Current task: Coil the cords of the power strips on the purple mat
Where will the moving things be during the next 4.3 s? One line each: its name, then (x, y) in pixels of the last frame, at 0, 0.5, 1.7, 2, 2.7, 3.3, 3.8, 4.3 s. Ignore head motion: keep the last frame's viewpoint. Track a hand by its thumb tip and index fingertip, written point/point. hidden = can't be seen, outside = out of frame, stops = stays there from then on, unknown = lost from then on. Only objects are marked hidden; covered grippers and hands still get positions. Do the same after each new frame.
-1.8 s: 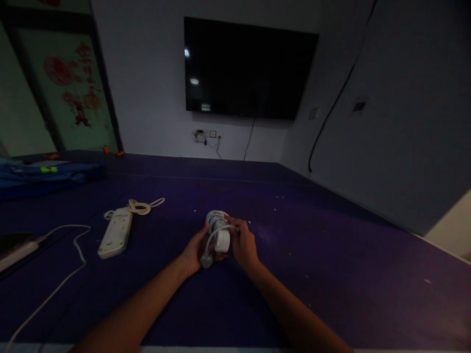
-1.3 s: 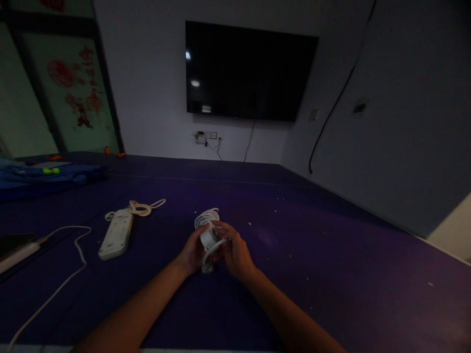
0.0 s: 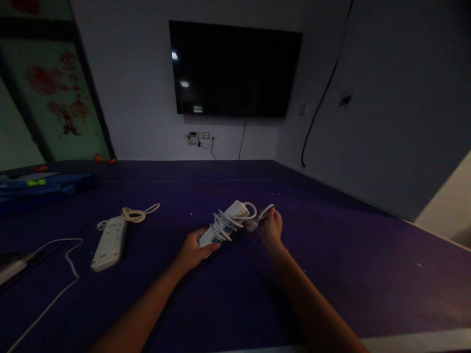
white corded power strip with blue sockets: (223, 225) (220, 231) (210, 224) (224, 232) (233, 240) (235, 241) (229, 239) (215, 229)
left hand: (222, 246)/(218, 236) (220, 241)/(220, 239) (213, 234)/(212, 232) (220, 242)/(217, 240) (228, 257)/(225, 251) (224, 259)/(225, 249) (215, 254)/(219, 240) (214, 238)/(211, 234)
right hand: (272, 207)/(268, 212) (269, 205)/(270, 213) (267, 212)/(267, 215) (287, 207)/(289, 213) (275, 222)/(272, 221) (264, 204)/(260, 208) (243, 216)/(244, 209) (253, 218)/(251, 215)

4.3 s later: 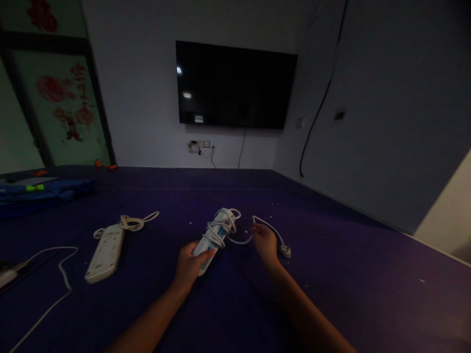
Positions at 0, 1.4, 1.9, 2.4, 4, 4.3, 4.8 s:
white corded power strip with blue sockets: (214, 239) (219, 243) (227, 251) (226, 250) (232, 257) (211, 237) (216, 237)
left hand: (214, 250)/(211, 245) (218, 253)/(217, 250) (223, 264)/(221, 260) (222, 264)/(221, 258) (226, 274)/(225, 265) (211, 247)/(210, 245) (214, 249)/(216, 244)
right hand: (253, 228)/(251, 226) (227, 251)/(220, 243) unknown

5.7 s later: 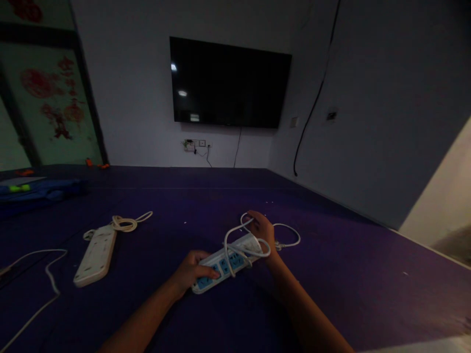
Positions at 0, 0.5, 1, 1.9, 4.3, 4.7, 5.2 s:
white corded power strip with blue sockets: (226, 262) (205, 236) (206, 236) (214, 251) (199, 232) (190, 227) (191, 229)
left hand: (219, 277)/(220, 269) (204, 246)/(204, 245) (204, 248)/(205, 244) (204, 259)/(210, 256) (196, 241)/(199, 238) (188, 236)/(193, 232) (190, 236)/(194, 234)
right hand: (249, 220)/(245, 214) (251, 224)/(245, 219) (239, 247)/(225, 226) (242, 234)/(237, 234) (259, 223)/(256, 221) (235, 234)/(232, 231) (233, 236)/(229, 233)

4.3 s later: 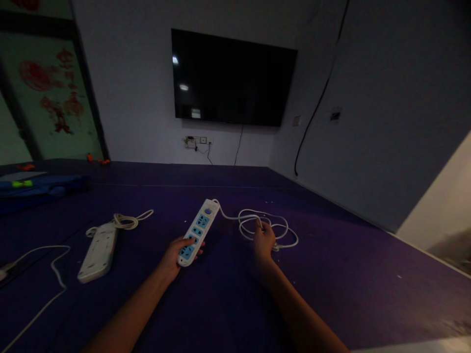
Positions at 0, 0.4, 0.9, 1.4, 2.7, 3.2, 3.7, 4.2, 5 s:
white corded power strip with blue sockets: (199, 231) (191, 226) (191, 228) (190, 230) (180, 226) stops
left hand: (196, 240)/(200, 238) (189, 235)/(193, 232) (190, 235)/(194, 233) (190, 235)/(193, 233) (184, 232)/(180, 231) (187, 234)/(182, 234) (186, 234)/(182, 233) (186, 234)/(182, 232) (181, 234)/(181, 234)
right hand: (259, 223)/(255, 221) (234, 234)/(231, 231) stops

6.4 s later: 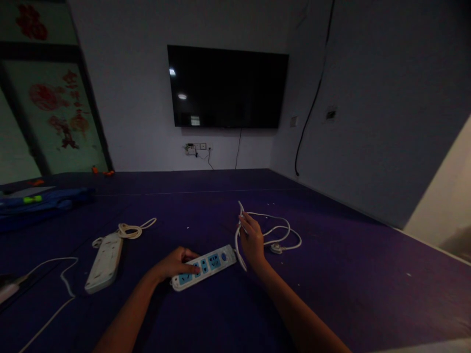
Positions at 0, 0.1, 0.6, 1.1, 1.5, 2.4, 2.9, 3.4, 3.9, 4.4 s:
white corded power strip with blue sockets: (205, 267) (205, 270) (201, 283) (203, 282) (215, 275) (207, 276) (207, 275) (207, 274) (203, 275) (204, 276)
left hand: (201, 273)/(204, 266) (202, 276)/(203, 268) (206, 263)/(198, 275) (218, 216)/(213, 218) (218, 224)/(219, 220) (178, 178)/(176, 181) (224, 196)/(219, 189) (206, 184)/(208, 198) (131, 173)/(128, 166) (99, 176)/(91, 168)
right hand: (243, 227)/(237, 217) (236, 232)/(228, 221) (219, 248)/(208, 240) (217, 250)/(206, 246) (217, 253)/(206, 246) (240, 195)/(242, 187) (247, 182)/(247, 171) (246, 181)/(251, 168) (258, 221)/(258, 210) (265, 242)/(261, 237)

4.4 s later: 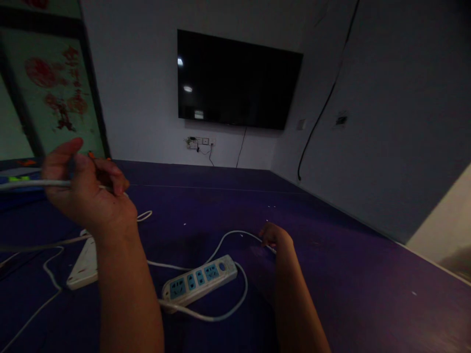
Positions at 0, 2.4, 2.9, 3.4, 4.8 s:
white corded power strip with blue sockets: (200, 280) (250, 226) (254, 232) (272, 231) (325, 243)
right hand: (264, 245)/(260, 240) (231, 236)/(228, 237) (261, 277)/(251, 264) (297, 252)/(288, 248) (302, 244)/(301, 244)

